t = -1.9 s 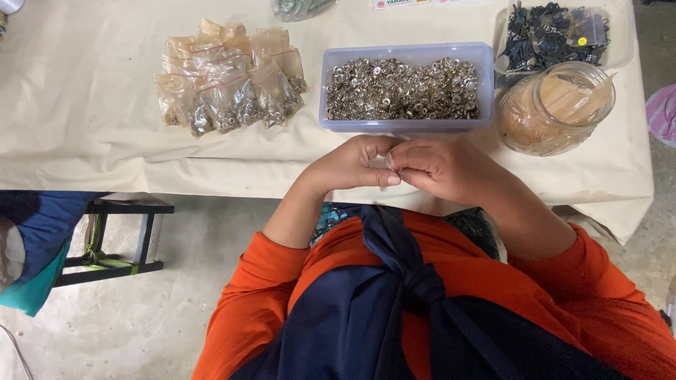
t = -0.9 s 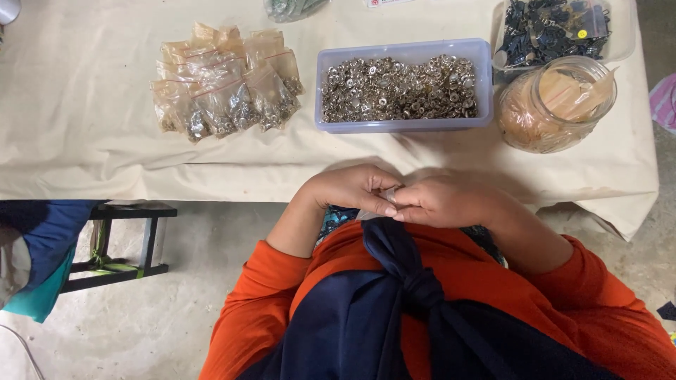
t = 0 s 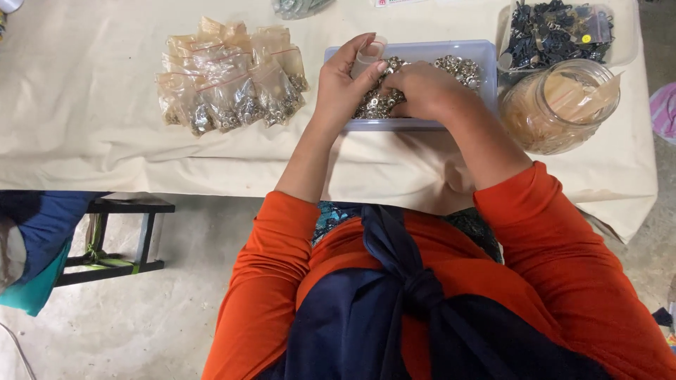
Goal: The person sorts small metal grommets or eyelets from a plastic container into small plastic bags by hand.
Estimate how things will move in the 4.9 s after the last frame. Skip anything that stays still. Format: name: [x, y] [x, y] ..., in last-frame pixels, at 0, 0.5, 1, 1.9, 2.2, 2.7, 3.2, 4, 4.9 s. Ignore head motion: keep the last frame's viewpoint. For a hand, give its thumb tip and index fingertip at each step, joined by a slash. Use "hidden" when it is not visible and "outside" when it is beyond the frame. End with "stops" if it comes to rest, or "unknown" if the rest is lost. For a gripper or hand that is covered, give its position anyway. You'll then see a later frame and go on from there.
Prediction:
small clear zip bag: [368, 57] [384, 76] stops
handful of silver eyelets: hidden [423, 81] [431, 74] [428, 73] [405, 70] [411, 60] [413, 63] hidden [408, 64]
left hand: [383, 64]/[373, 35] [397, 89]/[391, 60] [400, 90]/[392, 65] stops
right hand: [394, 114]/[384, 95] [418, 68]/[417, 62] [415, 59]/[412, 50] [413, 58]/[411, 53] [405, 62]/[392, 55] [409, 63]/[401, 53] [408, 60]/[406, 51] [402, 64]/[389, 58] [409, 62]/[402, 51]

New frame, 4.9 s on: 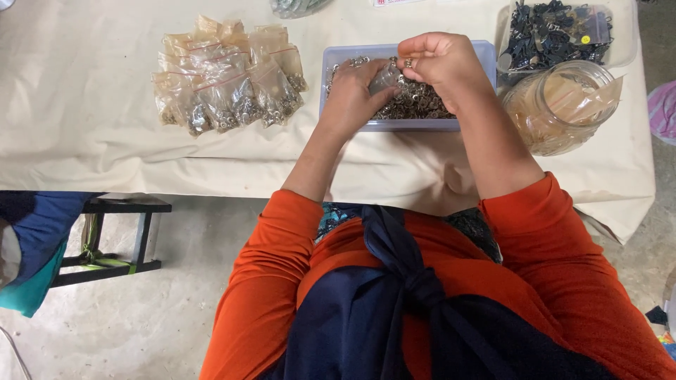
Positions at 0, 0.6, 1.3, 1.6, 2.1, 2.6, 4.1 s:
handful of silver eyelets: hidden hidden [413, 90] [418, 70] [423, 74] [415, 69] [421, 72]
right hand: [409, 61]/[401, 50] [408, 53]/[394, 41] [414, 102]/[405, 91] [418, 75]/[416, 66] [414, 66]/[412, 64] [411, 63]/[407, 58] [414, 62]/[409, 49]

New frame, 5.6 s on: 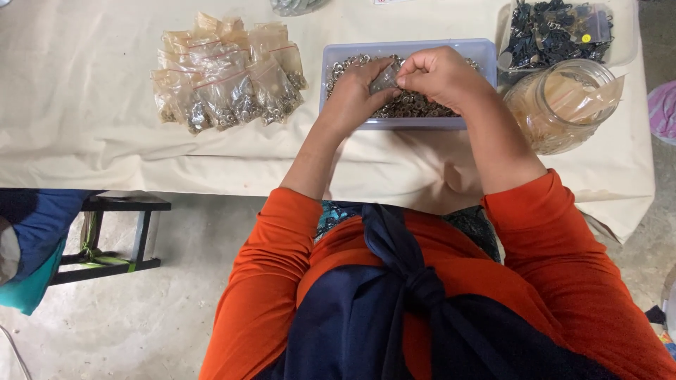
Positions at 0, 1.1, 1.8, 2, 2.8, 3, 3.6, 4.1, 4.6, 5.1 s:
handful of silver eyelets: hidden hidden [414, 94] [413, 84] [415, 59] [398, 60] [401, 59] hidden hidden hidden
right hand: [398, 79]/[400, 84] [422, 62]/[408, 33] [417, 108]/[410, 91] [412, 88]/[411, 91] [409, 57]/[407, 52] [399, 61]/[395, 55] [402, 51]/[400, 46] [399, 56]/[393, 51] [407, 61]/[401, 55] [410, 70]/[411, 74]

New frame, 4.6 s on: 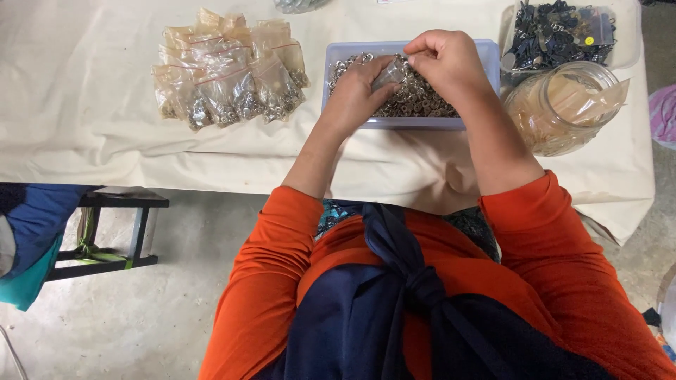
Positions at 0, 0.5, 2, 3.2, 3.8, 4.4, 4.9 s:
right hand: [411, 59]/[404, 53] [413, 68]/[414, 72] [418, 62]/[417, 60] [411, 49]/[410, 46] [402, 60]/[397, 58] [408, 81]/[402, 78] [411, 58]/[407, 53]

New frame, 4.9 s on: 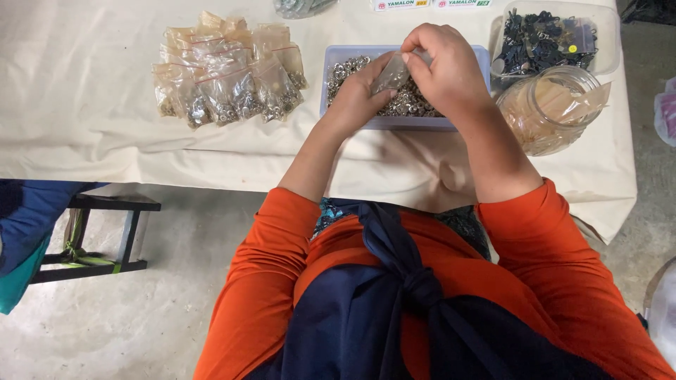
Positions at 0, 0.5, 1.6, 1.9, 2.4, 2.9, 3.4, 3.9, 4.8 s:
small clear zip bag: [392, 73] [403, 66] [280, 77] [267, 88] stops
small clear zip bag: hidden hidden hidden hidden [572, 104] [573, 69] [447, 102] [435, 94] [419, 166]
left hand: [393, 94]/[405, 54] [396, 106]/[410, 69] [273, 69]/[283, 63] [259, 90]/[253, 101] [242, 86]/[229, 58] [324, 62]/[314, 28] [439, 97]/[447, 92] [430, 98]/[425, 94] [421, 183]/[431, 164]
right hand: [410, 58]/[407, 52] [418, 44]/[416, 50] [434, 86]/[431, 82] [489, 81]/[485, 77] [580, 89]/[585, 77] [606, 59]/[605, 49] [467, 96]/[468, 88] [444, 95]/[442, 85] [427, 178]/[426, 183]

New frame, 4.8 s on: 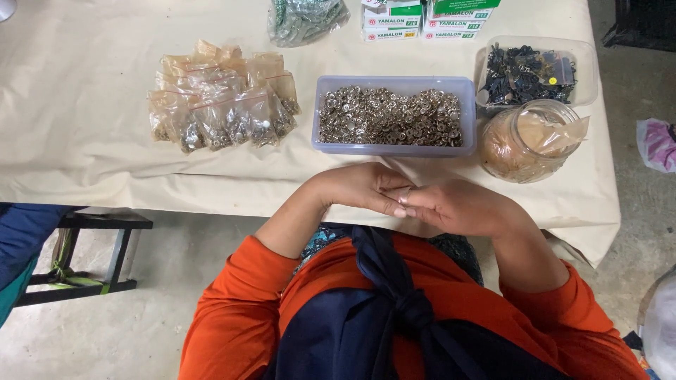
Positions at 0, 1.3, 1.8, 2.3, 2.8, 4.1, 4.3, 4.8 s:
small clear zip bag: [402, 197] [384, 107] stops
handful of silver eyelets: hidden [410, 112] [425, 103] [438, 97] [412, 97] [402, 100] [422, 98] [428, 104]
left hand: [404, 215]/[415, 195] [396, 121]/[393, 90] stops
right hand: [411, 210]/[410, 214] [411, 118]/[410, 109] [430, 90]/[425, 84] [427, 77]/[426, 76] [405, 86]/[408, 84] [401, 99]/[401, 93] [419, 87]/[416, 73] [420, 85]/[418, 79]

